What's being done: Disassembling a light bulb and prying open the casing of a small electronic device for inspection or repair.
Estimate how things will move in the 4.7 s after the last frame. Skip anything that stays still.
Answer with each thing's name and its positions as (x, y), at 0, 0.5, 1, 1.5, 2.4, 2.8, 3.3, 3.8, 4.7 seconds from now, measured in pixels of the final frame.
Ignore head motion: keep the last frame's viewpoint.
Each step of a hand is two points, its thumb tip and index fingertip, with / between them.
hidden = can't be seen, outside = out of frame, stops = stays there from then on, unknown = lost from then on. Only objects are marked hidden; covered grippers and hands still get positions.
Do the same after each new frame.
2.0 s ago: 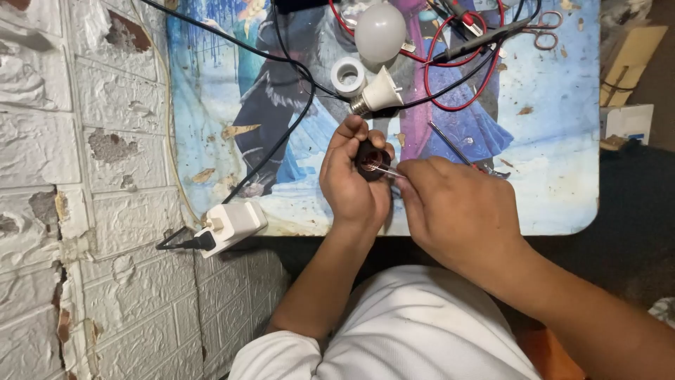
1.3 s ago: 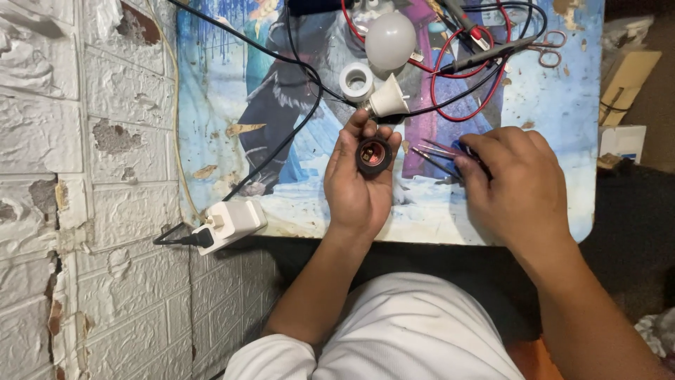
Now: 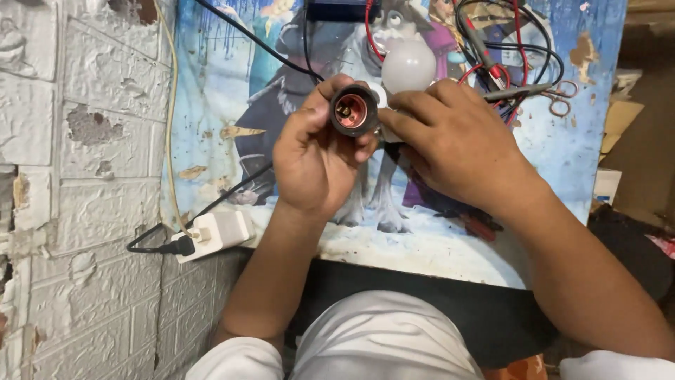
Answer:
black bulb socket plug adapter: (353, 111) (384, 118) (400, 126) (401, 121) (423, 137) (422, 134) (391, 120) (386, 126) (373, 122)
white LED bulb body without dome: (388, 127) (477, 130) (452, 136) (452, 131) (471, 140) (469, 139) (446, 133) (430, 150) (408, 150)
left hand: (325, 110)/(348, 88) (356, 110)/(373, 95) (390, 124)/(386, 86) (399, 136)/(389, 85) (383, 148)/(399, 120) (380, 135)/(396, 115) (349, 112)/(367, 100) (344, 112)/(363, 102) (342, 103)/(358, 97)
right hand: (407, 145)/(383, 113) (456, 143)/(486, 113) (430, 156)/(460, 127) (439, 139)/(451, 106) (467, 127)/(448, 115) (466, 128)/(448, 113) (420, 173)/(455, 96) (412, 186)/(434, 132) (392, 172)/(427, 128)

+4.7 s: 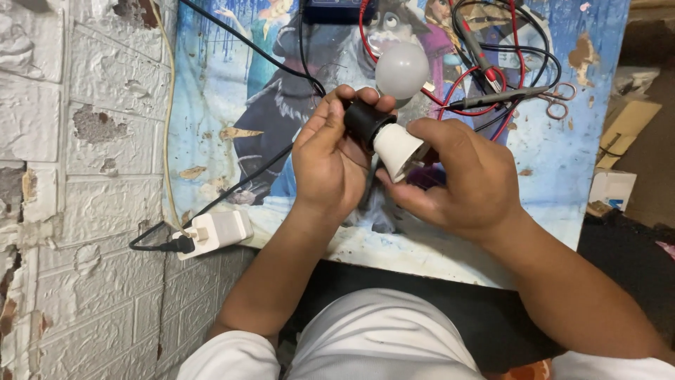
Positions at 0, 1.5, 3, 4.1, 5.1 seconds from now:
black bulb socket plug adapter: (366, 122) (344, 160) (366, 132) (355, 130) (358, 134)
white LED bulb body without dome: (400, 151) (374, 172) (405, 154) (397, 154) (402, 158)
left hand: (336, 104)/(351, 98) (301, 98)/(308, 91) (326, 112)/(356, 107) (312, 110)/(338, 108) (317, 111)/(341, 112)
right hand: (384, 173)/(418, 129) (358, 201)/(373, 146) (383, 174)/(413, 130) (374, 193)/(415, 122) (371, 222)/(432, 93)

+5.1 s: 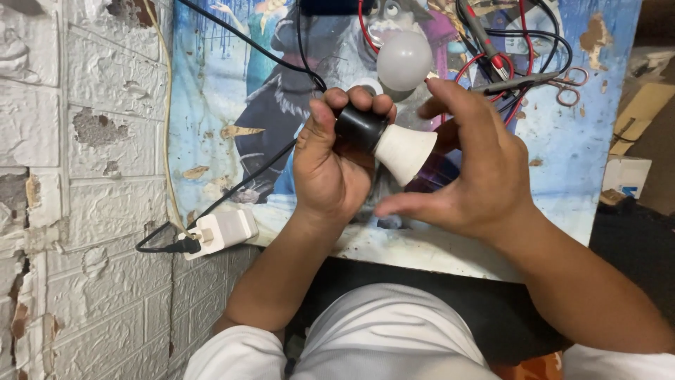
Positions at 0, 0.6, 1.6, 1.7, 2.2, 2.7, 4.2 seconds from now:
black bulb socket plug adapter: (360, 129) (369, 129) (376, 163) (375, 168) (394, 147) (401, 149) (407, 130)
white LED bulb body without dome: (406, 152) (407, 152) (396, 172) (396, 176) (412, 154) (430, 172) (431, 159)
left hand: (317, 106)/(342, 106) (327, 104)/(351, 107) (328, 91)/(344, 78) (325, 97)/(342, 86) (373, 138)/(343, 48) (468, 133)/(424, 48) (386, 108)/(415, 88)
right hand: (376, 218)/(436, 84) (387, 169)/(411, 125) (376, 179)/(403, 152) (376, 184)/(402, 155) (397, 160)/(415, 131) (404, 160)/(397, 116) (398, 168)/(401, 135)

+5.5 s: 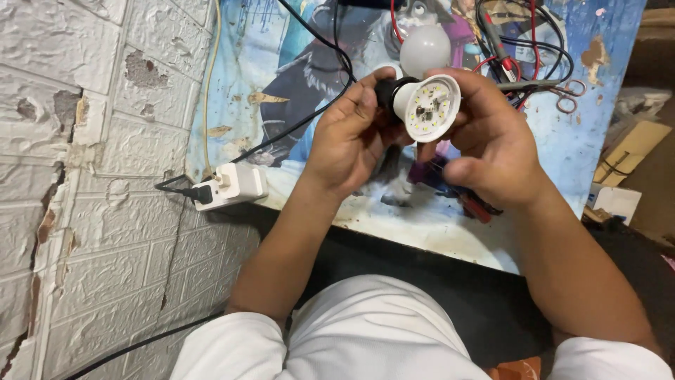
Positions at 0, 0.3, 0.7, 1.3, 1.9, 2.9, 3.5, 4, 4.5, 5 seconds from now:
black bulb socket plug adapter: (390, 95) (401, 104) (390, 134) (285, 193) (203, 216) (206, 185) (201, 188) (206, 191) (215, 184) (214, 181)
white LED bulb body without dome: (428, 107) (438, 107) (420, 109) (293, 161) (189, 191) (186, 163) (184, 166) (191, 172) (207, 163) (204, 160)
left hand: (371, 91)/(392, 73) (383, 103)/(404, 88) (367, 129)/(391, 127) (278, 217)/(261, 172) (204, 223)/(178, 201) (216, 191)/(188, 163) (225, 195)/(191, 171) (234, 201)/(203, 161) (237, 193)/(214, 165) (232, 189)/(211, 165)
right hand: (453, 174)/(433, 78) (418, 147)/(442, 80) (399, 152)/(406, 103) (291, 205)/(289, 159) (229, 225)/(219, 189) (260, 198)/(255, 158) (262, 194)/(256, 156) (260, 195)/(248, 165) (262, 196)/(248, 166) (266, 195)/(251, 163)

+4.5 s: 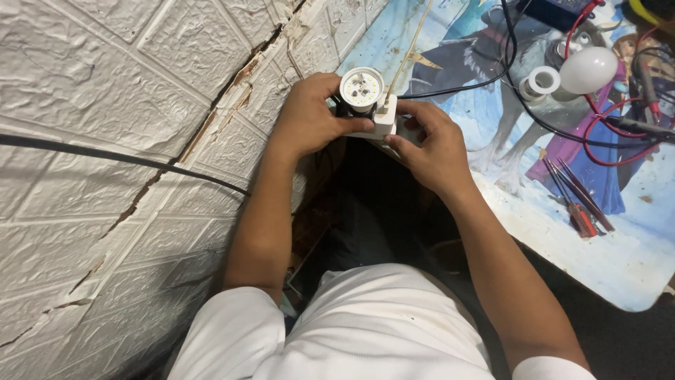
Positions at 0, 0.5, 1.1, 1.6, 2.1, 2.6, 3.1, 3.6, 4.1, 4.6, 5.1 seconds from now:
left hand: (375, 125)/(360, 95) (368, 122)/(353, 95) (368, 125)/(347, 101) (368, 130)/(348, 103) (368, 129)/(351, 100) (368, 131)/(352, 100) (372, 131)/(354, 101) (370, 126)/(359, 87) (372, 132)/(362, 92) (369, 130)/(361, 91) (372, 130)/(368, 86)

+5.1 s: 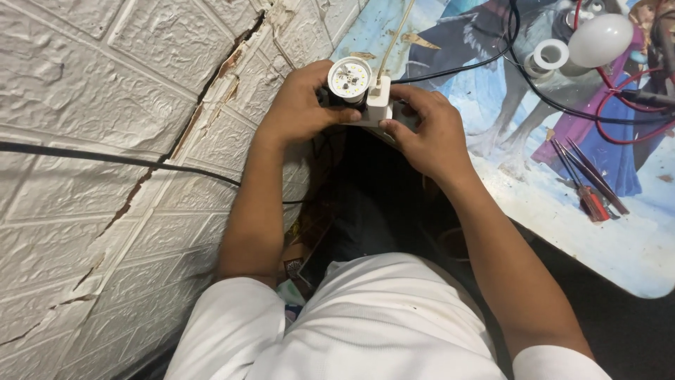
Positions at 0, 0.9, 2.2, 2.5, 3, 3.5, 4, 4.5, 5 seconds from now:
white LED bulb body without dome: (349, 78) (348, 88) (351, 86) (350, 81) (354, 80) (359, 83) stops
left hand: (366, 118)/(360, 72) (367, 122)/(359, 85) (370, 122)/(361, 82) (369, 119)/(362, 77) (374, 115)/(369, 68) (377, 119)/(372, 77) (377, 116)/(372, 72) (377, 128)/(372, 81) (374, 123)/(370, 78)

